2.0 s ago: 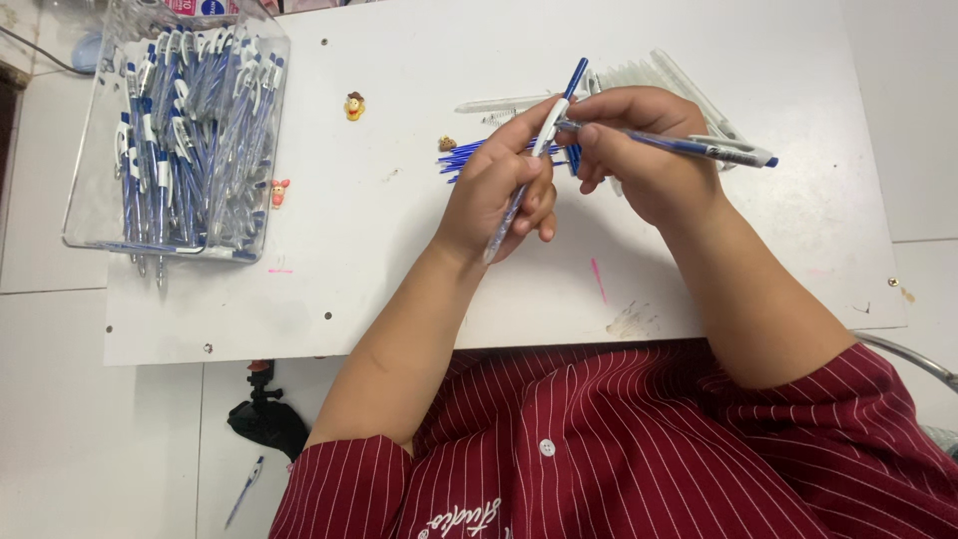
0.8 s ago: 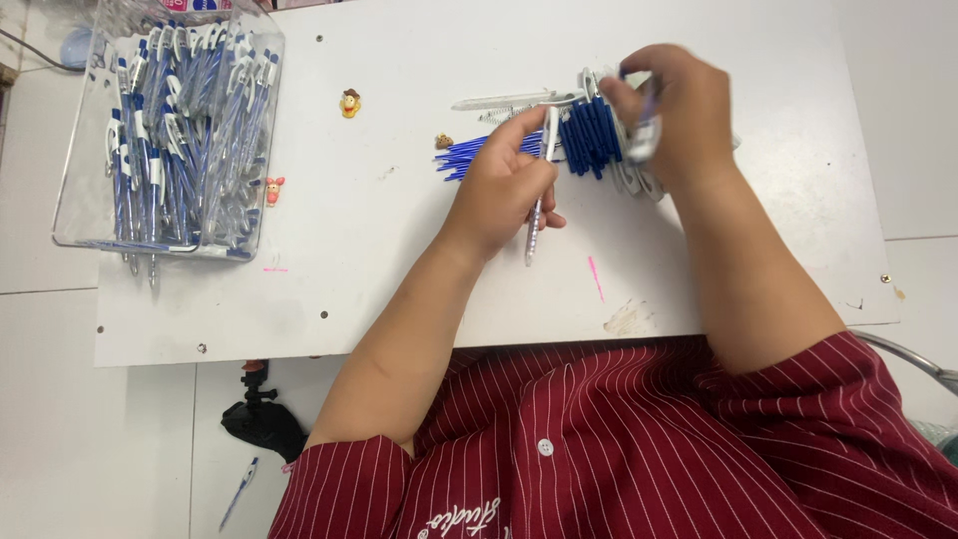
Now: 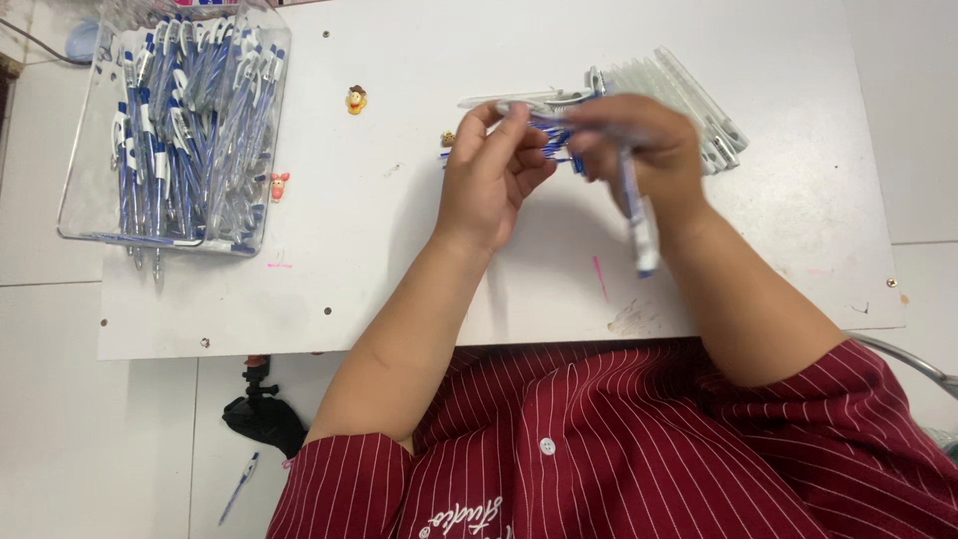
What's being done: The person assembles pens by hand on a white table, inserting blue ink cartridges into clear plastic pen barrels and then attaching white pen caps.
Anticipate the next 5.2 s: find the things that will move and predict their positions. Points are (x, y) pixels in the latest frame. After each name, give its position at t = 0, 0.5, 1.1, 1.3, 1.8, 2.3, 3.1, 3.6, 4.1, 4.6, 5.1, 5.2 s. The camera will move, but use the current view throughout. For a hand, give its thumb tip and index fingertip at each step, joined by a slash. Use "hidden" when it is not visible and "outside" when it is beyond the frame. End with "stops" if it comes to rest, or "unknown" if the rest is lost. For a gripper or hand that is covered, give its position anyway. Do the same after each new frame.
blue and white retractable pen: (630, 187) (820, 105) (832, 89) (816, 93) (789, 67) (687, 93) (731, 77) (712, 87) (726, 84) (733, 139) (674, 152) (666, 158)
clear pen barrel with white clip: (566, 123) (717, 55) (732, 40) (725, 44) (729, 109) hidden hidden hidden hidden hidden hidden hidden
thin blue ink cartridge: hidden (570, 128) (470, 117) (462, 118) (497, 150) hidden hidden hidden hidden hidden hidden hidden
clear pen barrel with white clip: hidden hidden hidden hidden hidden hidden hidden hidden (20, 112) (512, 76) (530, 118) (544, 123)
dark blue pen plunger: hidden hidden hidden hidden hidden hidden hidden hidden hidden hidden (533, 25) (557, 29)
left hand: (520, 106)/(516, 112) (551, 128)/(558, 137) (453, 118)/(462, 127) (445, 119)/(455, 129) (485, 155)/(489, 156) (545, 165)/(539, 134) (318, 87)/(310, 61) (146, 182)/(128, 197) (25, 104)/(21, 120) (519, 82)/(529, 40) (522, 100)/(554, 88) (535, 107)/(572, 93)
right hand: (573, 144)/(566, 120) (777, 15)/(732, 34) outside/(769, 7) outside/(763, 19) outside/(734, 54) (649, 83)/(672, 93) (698, 41)/(705, 56) (687, 64)/(692, 69) (694, 45)/(701, 58) (669, 59)/(631, 57) (591, 121)/(599, 97) (582, 130)/(587, 112)

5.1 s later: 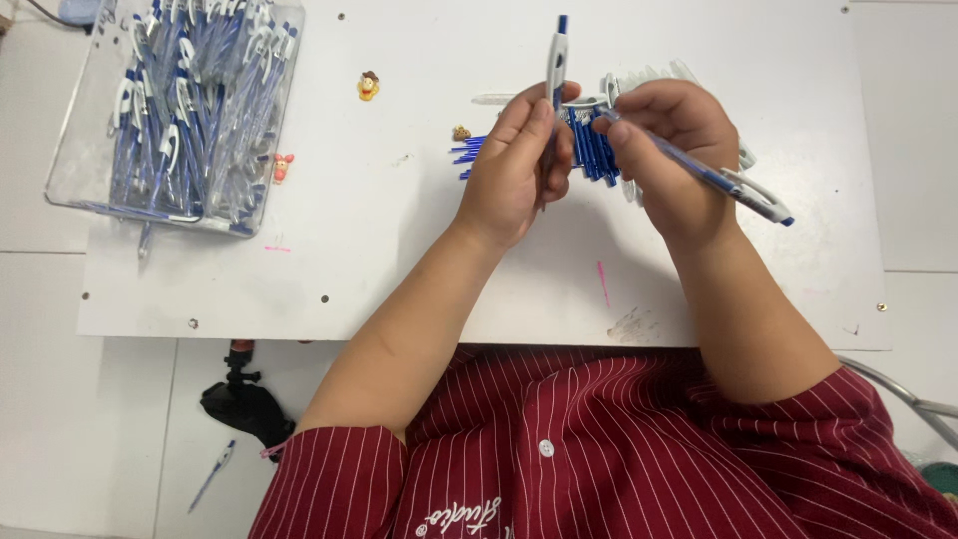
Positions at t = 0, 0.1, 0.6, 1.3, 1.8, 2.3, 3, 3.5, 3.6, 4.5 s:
blue and white retractable pen: (695, 166) (686, 171) (692, 157) (741, 131) (710, 143) (687, 154) (698, 132) (644, 125) (629, 130) (612, 182)
clear pen barrel with white clip: (551, 120) (565, 126) (581, 136) (580, 188) (545, 180) (555, 177) (580, 198) (566, 179) (564, 176) (575, 132)
dark blue pen plunger: (563, 25) (587, 32) (601, 47) (602, 63) (602, 75) (599, 71) (631, 112) hidden hidden hidden
left hand: (545, 101)/(578, 91) (558, 110)/(595, 98) (586, 137)/(606, 98) (581, 194)/(621, 125) (555, 169)/(594, 88) (558, 174)/(588, 82) (578, 201)/(626, 106) (567, 172)/(580, 91) (565, 169)/(576, 87) (543, 109)/(537, 89)
right hand: (614, 128)/(623, 105) (604, 137)/(610, 119) (607, 124)/(602, 118) (641, 101)/(629, 115) (627, 120)/(606, 94) (601, 128)/(597, 119) (635, 87)/(626, 98) (611, 101)/(632, 91) (601, 109)/(623, 91) (558, 155)/(556, 140)

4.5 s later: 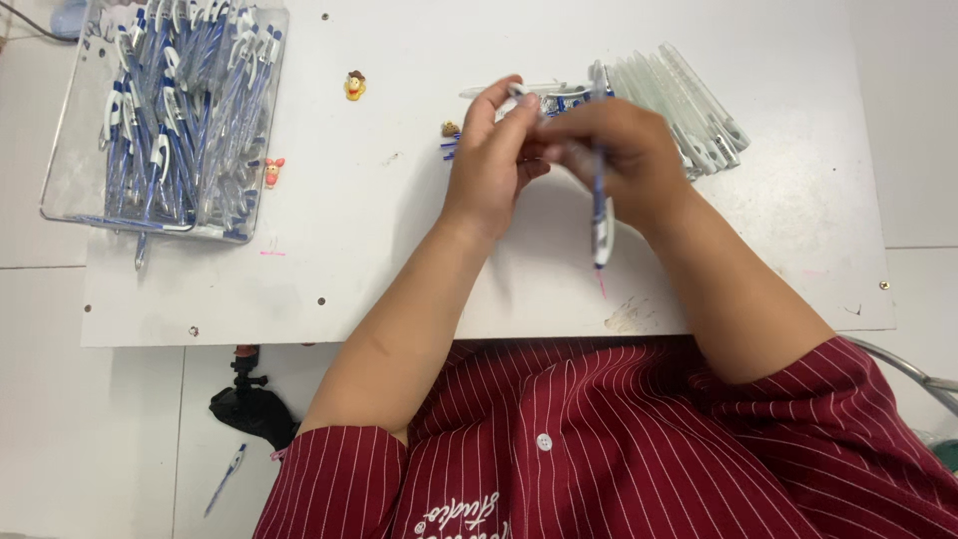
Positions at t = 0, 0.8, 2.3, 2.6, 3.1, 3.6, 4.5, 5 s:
blue and white retractable pen: (600, 172) (887, 61) (592, 135) (578, 127) (725, 114) (741, 135) (694, 172) (647, 204)
clear pen barrel with white clip: (561, 123) (768, 32) hidden hidden hidden hidden hidden hidden
thin blue ink cartridge: hidden (610, 126) (502, 144) hidden hidden hidden hidden hidden
left hand: (528, 101)/(523, 81) (580, 146)/(585, 159) (466, 153)/(476, 145) (440, 129)/(439, 121) (181, 139)/(162, 163) (103, 133)/(124, 110) (519, 169)/(550, 170) (531, 181)/(556, 155)
right hand: (545, 147)/(542, 132) outside (577, 107)/(568, 110) (559, 105)/(561, 87) (697, 97)/(699, 83) (709, 95)/(718, 89) (654, 125)/(578, 127) (554, 189)/(559, 165)

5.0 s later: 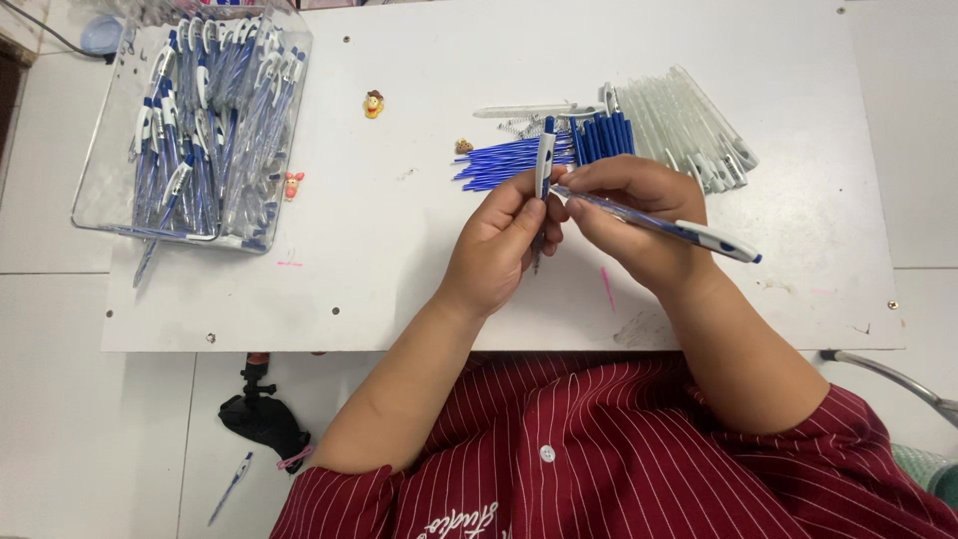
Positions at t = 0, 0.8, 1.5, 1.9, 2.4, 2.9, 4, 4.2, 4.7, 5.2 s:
blue and white retractable pen: (654, 223) (697, 190) (647, 230) (660, 234) (737, 125) (620, 130) (830, 150) (824, 154) (849, 125) (719, 111)
clear pen barrel with white clip: (540, 202) (555, 253) (515, 246) (515, 251) (542, 260) (537, 244) (732, 89) (725, 90) (725, 75) (702, 91)
dark blue pen plunger: (549, 126) (559, 138) (567, 148) (567, 148) (658, 146) hidden hidden hidden hidden hidden
thin blue ink cartridge: hidden hidden hidden hidden hidden hidden (577, 207) (574, 210) (571, 202) (484, 127)
left hand: (540, 199)/(565, 174) (560, 247)/(585, 196) (524, 240)/(560, 160) (526, 248)/(560, 164) (546, 252)/(576, 180) (535, 226)/(534, 167) (542, 224)/(555, 227) (539, 224)/(552, 227) (533, 221)/(546, 224) (464, 127)/(469, 142)
right hand: (563, 207)/(568, 184) (606, 151)/(596, 175) (569, 207)/(565, 184) (575, 201)/(562, 189) (662, 98)/(666, 113) (605, 117)/(632, 98) (766, 62)/(751, 76) (755, 62)/(741, 72) (782, 28)/(763, 34) (700, 83)/(704, 84)

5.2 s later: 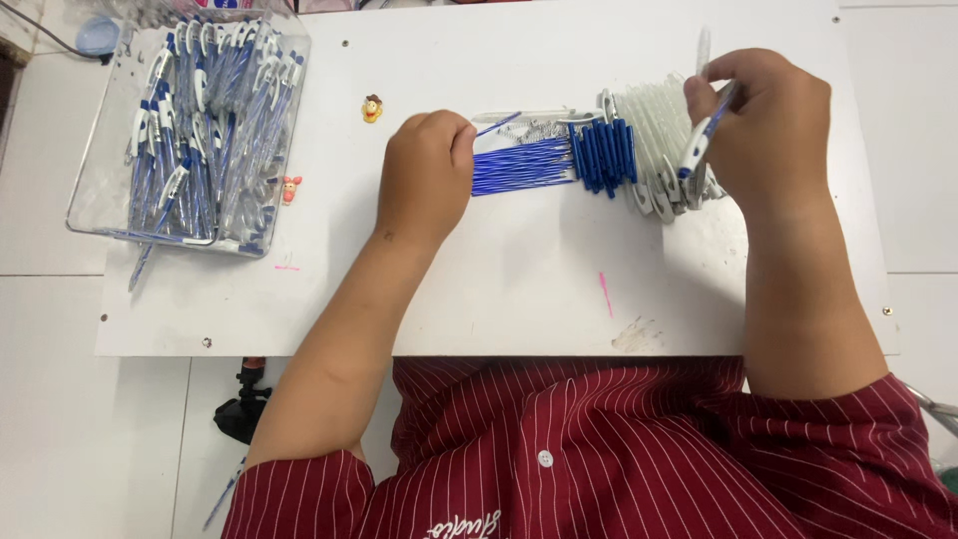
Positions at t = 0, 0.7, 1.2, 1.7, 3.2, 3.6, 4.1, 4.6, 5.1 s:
blue and white retractable pen: (716, 117) (702, 121) (784, 100) (763, 111) (708, 181) (669, 223) (637, 231) (672, 208) (710, 182)
thin blue ink cartridge: (482, 132) (509, 163) hidden hidden hidden hidden hidden hidden hidden
blue and white retractable pen: hidden hidden hidden hidden (541, 218) (528, 219) (532, 209) (551, 236) (524, 212)
left hand: (462, 131)/(467, 146) (488, 167)/(492, 174) (158, 58)/(149, 48) (197, 150)/(188, 149) (555, 165)/(574, 107) (532, 172)/(555, 144) (529, 184)/(547, 146) (565, 199)/(577, 195) (529, 168)/(557, 129)
right hand: (697, 89)/(701, 90) (685, 92)/(701, 76) (769, 77)/(777, 64) (746, 88)/(754, 80) (647, 154)/(590, 157) (565, 196)/(585, 181) (534, 214)/(544, 204) (586, 167)/(576, 178) (613, 156)/(581, 140)

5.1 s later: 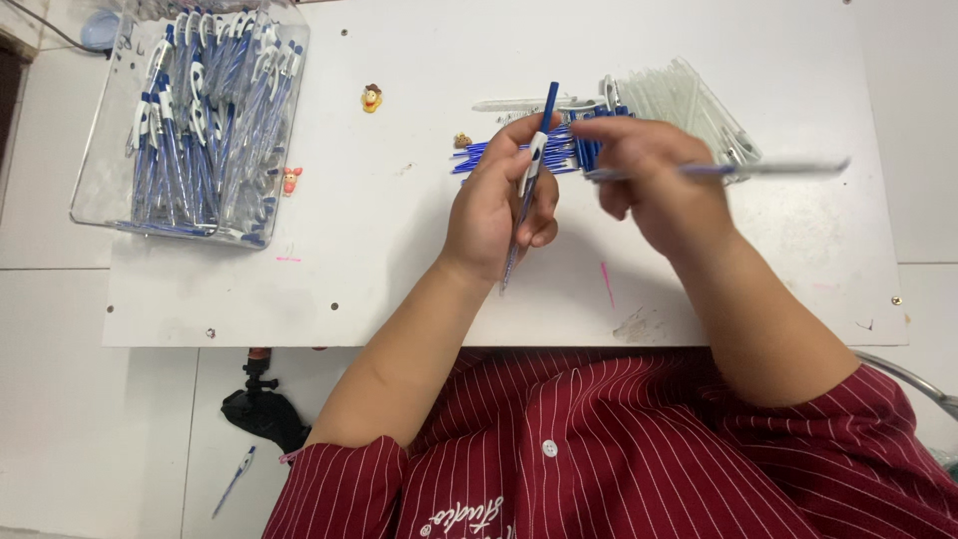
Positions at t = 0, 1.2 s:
blue and white retractable pen: (716, 169) (693, 149)
blue and white retractable pen: (525, 202) (553, 221)
left hand: (530, 157)/(558, 117) (570, 189)/(591, 159)
right hand: (616, 144)/(583, 128) (602, 119)/(579, 139)

